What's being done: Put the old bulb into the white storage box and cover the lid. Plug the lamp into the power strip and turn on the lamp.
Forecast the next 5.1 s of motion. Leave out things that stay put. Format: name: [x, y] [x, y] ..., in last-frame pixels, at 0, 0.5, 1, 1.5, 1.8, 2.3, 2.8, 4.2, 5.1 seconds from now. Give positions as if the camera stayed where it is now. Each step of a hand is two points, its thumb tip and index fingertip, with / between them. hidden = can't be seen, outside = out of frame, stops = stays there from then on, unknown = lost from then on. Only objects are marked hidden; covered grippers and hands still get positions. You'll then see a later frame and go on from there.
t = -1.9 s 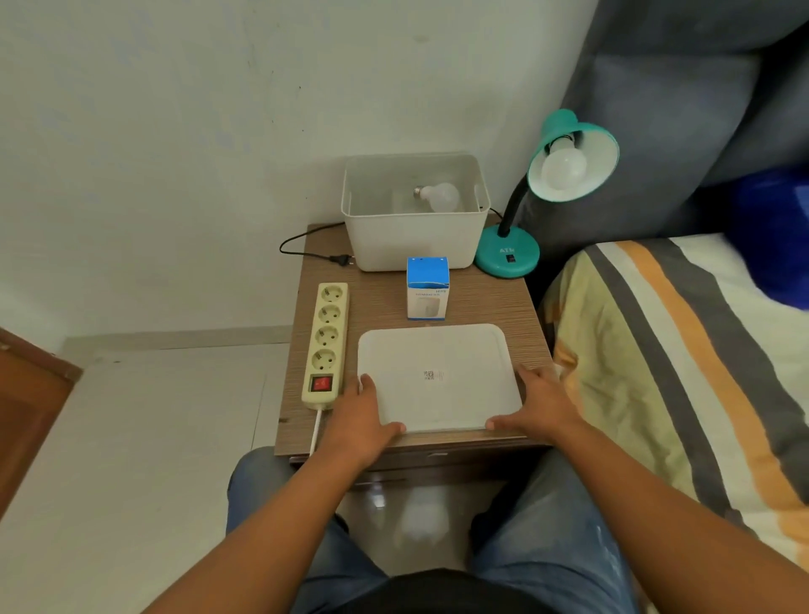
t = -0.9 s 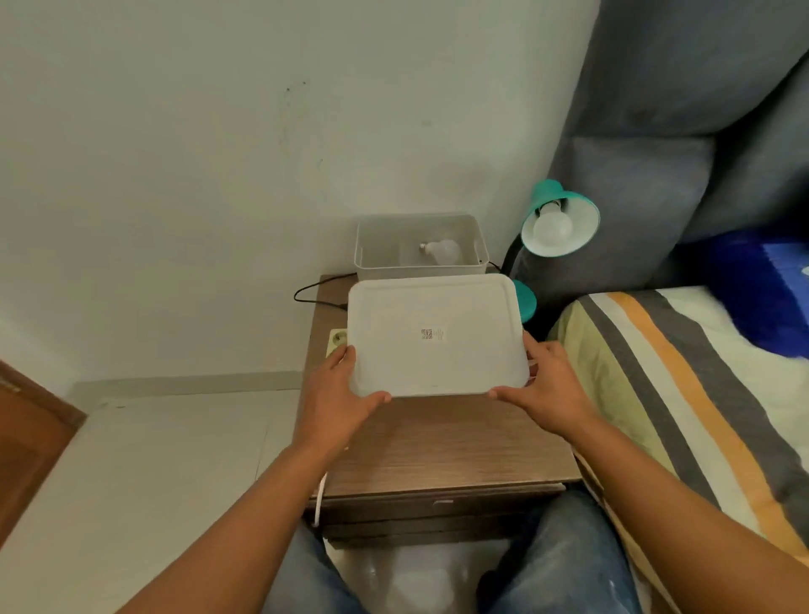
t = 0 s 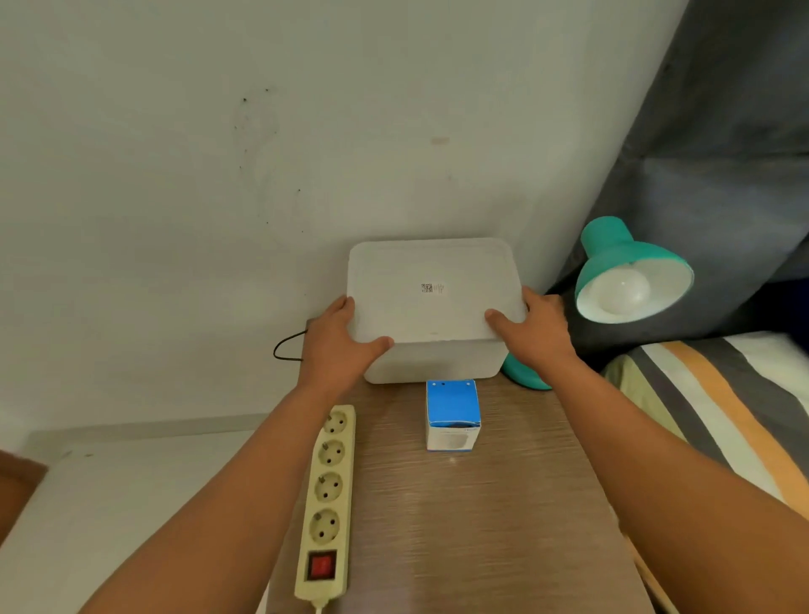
black lamp plug with cord: [348, 367] [348, 367] [348, 367] [343, 370] [340, 372] [335, 375] [318, 397] [326, 424] [303, 430]
left hand: [397, 338]/[361, 311] [390, 338]/[370, 324] [369, 377]/[334, 345] [357, 484]/[321, 452] [350, 485]/[316, 453] [346, 490]/[307, 459] [349, 490]/[312, 462] [342, 490]/[305, 471] [436, 537]/[396, 484]
right hand: [486, 309]/[509, 302] [488, 307]/[504, 301] [484, 310]/[498, 283] [331, 390]/[328, 379] [336, 383]/[335, 375] [326, 390]/[333, 381] [317, 406]/[311, 402] [321, 430]/[317, 424] [491, 487]/[488, 458]

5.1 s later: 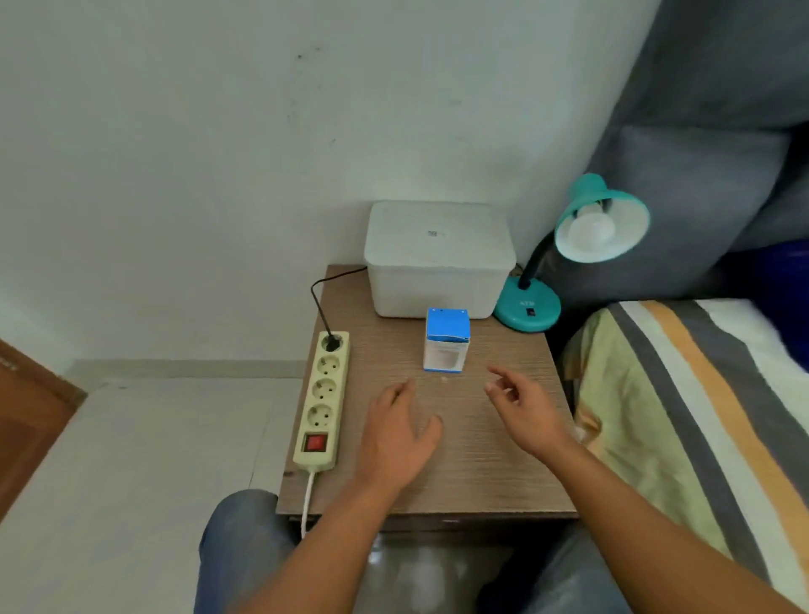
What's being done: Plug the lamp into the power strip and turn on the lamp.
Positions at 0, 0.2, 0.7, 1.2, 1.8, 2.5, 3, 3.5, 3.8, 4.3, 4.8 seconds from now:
left hand: [438, 409]/[408, 374] [512, 399]/[484, 364] [553, 345]/[528, 312] [547, 347]/[523, 313] [543, 350]/[520, 314] [543, 351]/[520, 316] [542, 352]/[520, 316] [542, 351]/[520, 315] [542, 351]/[521, 315] [544, 353]/[520, 316] [513, 412]/[502, 384]
right hand: [486, 383]/[486, 366] [547, 375]/[551, 358] [570, 344]/[580, 318] [549, 330]/[549, 308] [547, 331]/[547, 308] [545, 333]/[547, 309] [545, 333]/[547, 308] [546, 332]/[547, 307] [544, 332]/[546, 307] [541, 321]/[543, 306] [544, 363]/[553, 349]

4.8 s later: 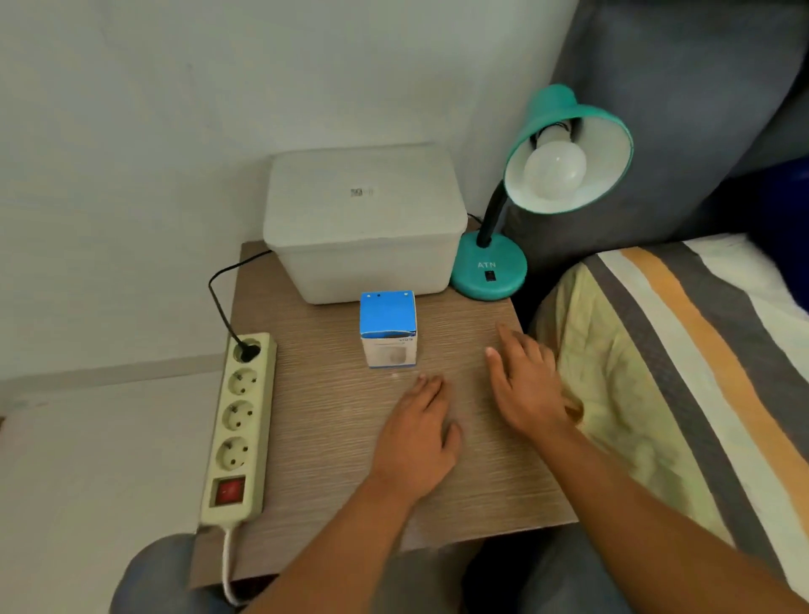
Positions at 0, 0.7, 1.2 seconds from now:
blue and white bulb carton: [388, 328] [373, 324] [368, 310]
left hand: [457, 418]/[445, 378] [356, 343]/[355, 332] [354, 337]/[353, 321]
right hand: [490, 348]/[500, 324] [393, 351]/[394, 319] [387, 333]/[396, 299]

